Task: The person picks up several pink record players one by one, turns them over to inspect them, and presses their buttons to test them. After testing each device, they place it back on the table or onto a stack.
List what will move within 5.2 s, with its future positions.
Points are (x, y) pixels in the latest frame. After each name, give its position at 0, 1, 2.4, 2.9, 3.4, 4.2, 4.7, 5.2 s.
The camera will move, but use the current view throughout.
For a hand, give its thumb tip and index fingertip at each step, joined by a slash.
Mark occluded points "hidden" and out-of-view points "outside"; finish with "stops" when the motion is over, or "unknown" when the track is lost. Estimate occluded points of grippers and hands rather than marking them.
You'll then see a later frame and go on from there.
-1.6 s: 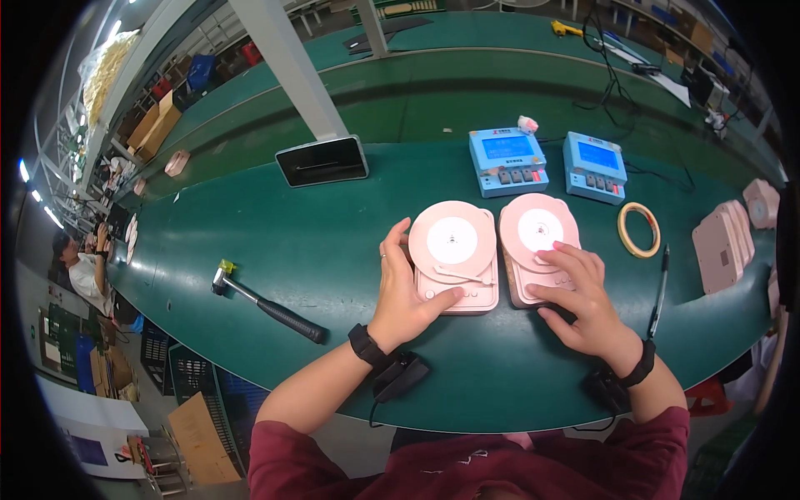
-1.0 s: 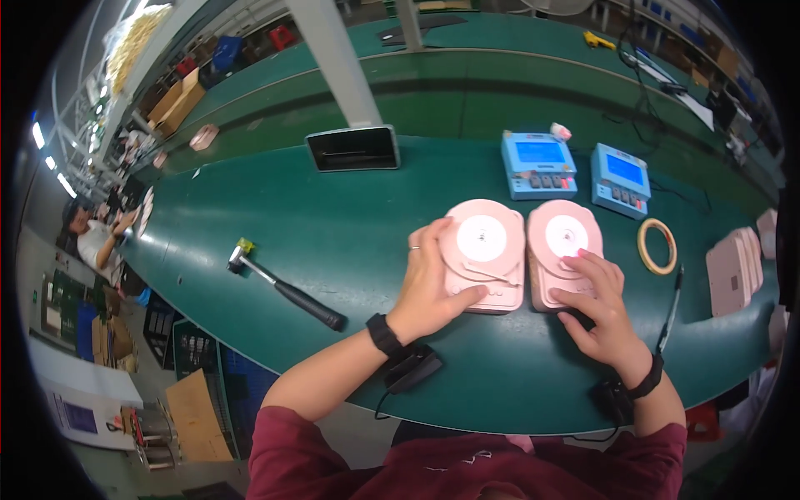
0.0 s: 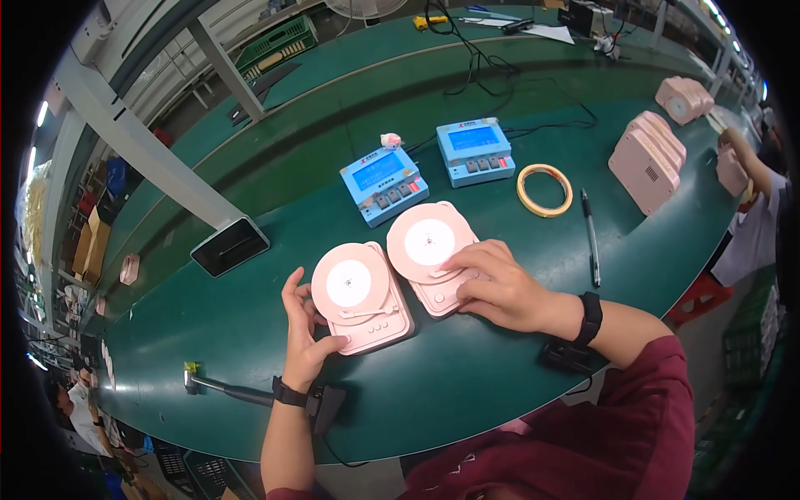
pink record player: (436, 256) (534, 171) (598, 158) (599, 154) (605, 156) (621, 165) (637, 160) (646, 156)
right hand: (465, 312)/(463, 297) (553, 218)/(590, 188) (598, 196)/(612, 168) (597, 191)/(624, 175) (612, 178)/(639, 167) (616, 174)/(651, 158) (637, 174)/(671, 161) (647, 168)/(684, 162)

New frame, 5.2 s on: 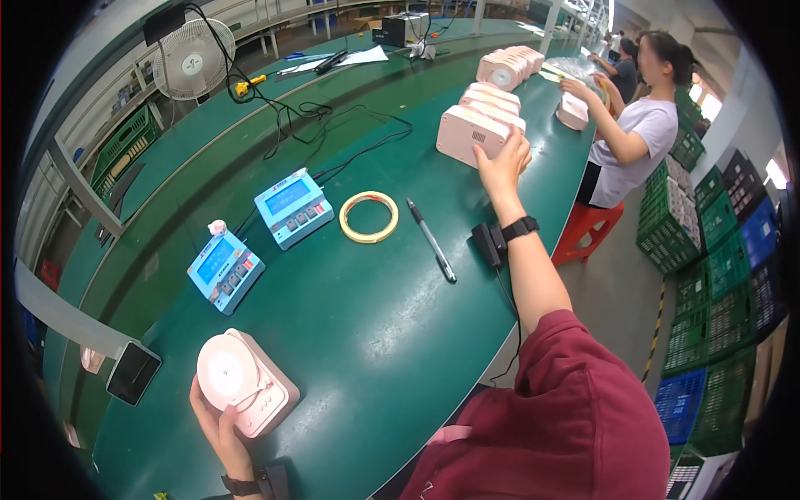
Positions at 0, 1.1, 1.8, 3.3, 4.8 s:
pink record player: (472, 137) (430, 150) stops
pink record player: (246, 381) (269, 359) (264, 278) (445, 129) (389, 195)
left hand: (227, 408)/(200, 376) (271, 433)/(265, 401) (282, 432)/(266, 397) unknown
right hand: (476, 148)/(514, 125) (292, 401)/(240, 372) (303, 287)/(259, 242) (452, 135)/(453, 100) (208, 199)/(185, 170)

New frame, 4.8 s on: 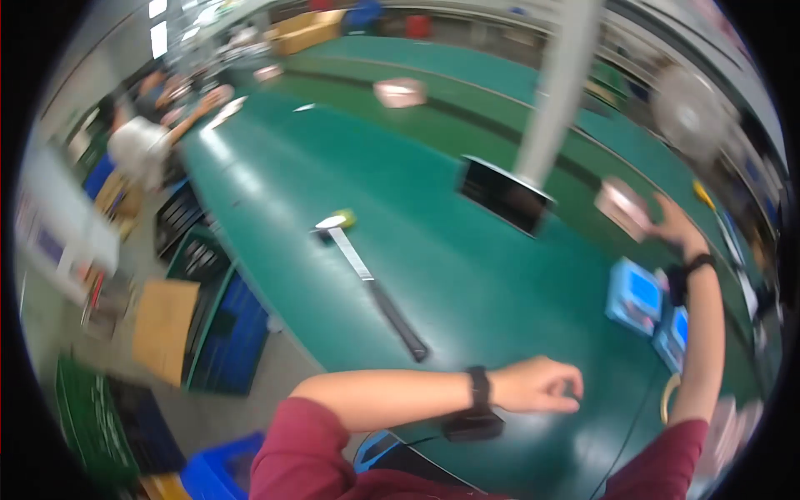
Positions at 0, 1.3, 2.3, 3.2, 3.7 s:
pink record player: (624, 207) (638, 375) (600, 386) stops
left hand: (572, 409)/(574, 396) (577, 383)/(581, 375) (566, 389)/(574, 378) stops
right hand: (651, 234)/(659, 194) (631, 411)/(674, 360) (602, 421)/(611, 390) (602, 421)/(607, 395) (601, 421)/(611, 390)

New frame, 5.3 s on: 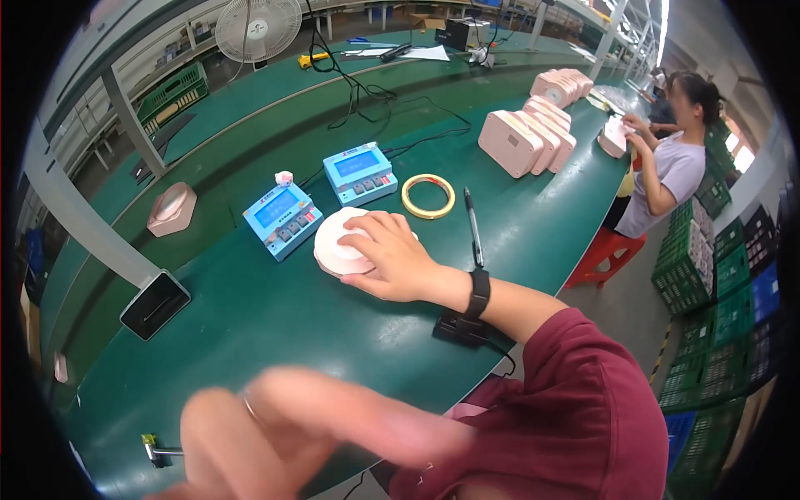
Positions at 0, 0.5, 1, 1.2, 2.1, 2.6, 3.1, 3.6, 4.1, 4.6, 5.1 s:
pink record player: (356, 244) (357, 242) (353, 241) (352, 241) (356, 273) stops
pink record player: (171, 209) (171, 209) (171, 209) (171, 209) (221, 178) (241, 163) (253, 151) (183, 366) (251, 385) (264, 372) (268, 340)

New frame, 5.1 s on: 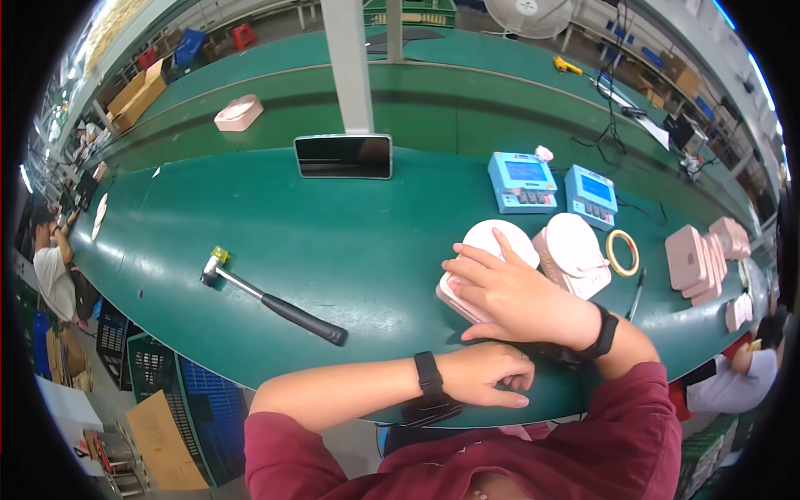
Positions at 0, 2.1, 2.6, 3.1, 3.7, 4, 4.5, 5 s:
pink record player: (572, 255) (595, 250) (596, 250) (598, 250) (615, 247) (627, 253) (618, 246) (629, 252)
pink record player: (488, 269) (517, 285) stops
right hand: (473, 337)/(456, 287) (595, 276)/(592, 244) (592, 279)/(591, 245) (589, 282)/(586, 250) (572, 300)/(588, 252) (616, 284)/(604, 256) (624, 271)/(614, 253) (599, 276)/(620, 254)

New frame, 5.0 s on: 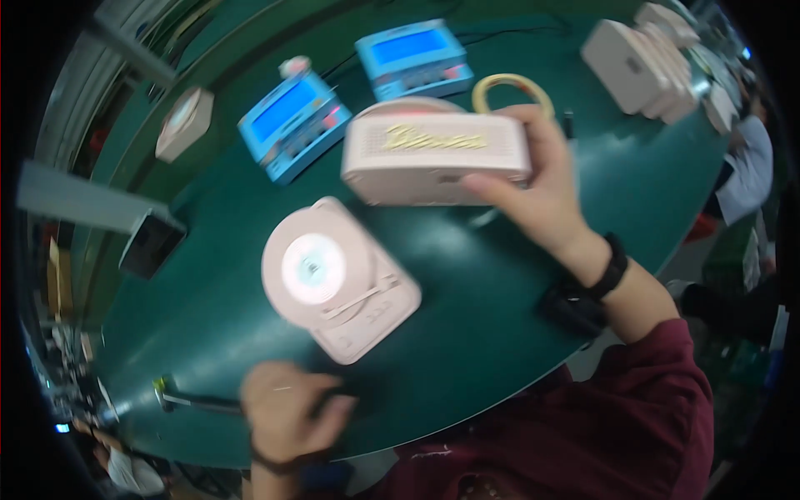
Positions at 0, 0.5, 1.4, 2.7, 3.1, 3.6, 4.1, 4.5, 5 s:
pink record player: (435, 154) (406, 162) (412, 161) (416, 159) (422, 190) (496, 87) (477, 98) (488, 85) (593, 50)
pink record player: (184, 122) (184, 122) (184, 122) (184, 122) (184, 122) (184, 122) outside (162, 118) (227, 318)
mallet with black handle and yellow tip: (204, 403) (194, 420) (190, 416) hidden (185, 346) (182, 349) (177, 357) (164, 374) (164, 374)
left hand: (324, 405)/(311, 388) (215, 413)/(193, 416) outside/(259, 459) (197, 450)/(166, 425) (197, 402)/(180, 399) (272, 39)/(266, 4) (304, 23)/outside (146, 155)/(112, 75) (246, 385)/(177, 360)
right hand: (457, 184)/(483, 119) (440, 176)/(455, 117) (434, 185)/(444, 120) (429, 193)/(456, 133) (433, 225)/(477, 186) (532, 143)/(547, 132) (512, 162)/(535, 153) (503, 131)/(545, 115) (588, 59)/(620, 56)

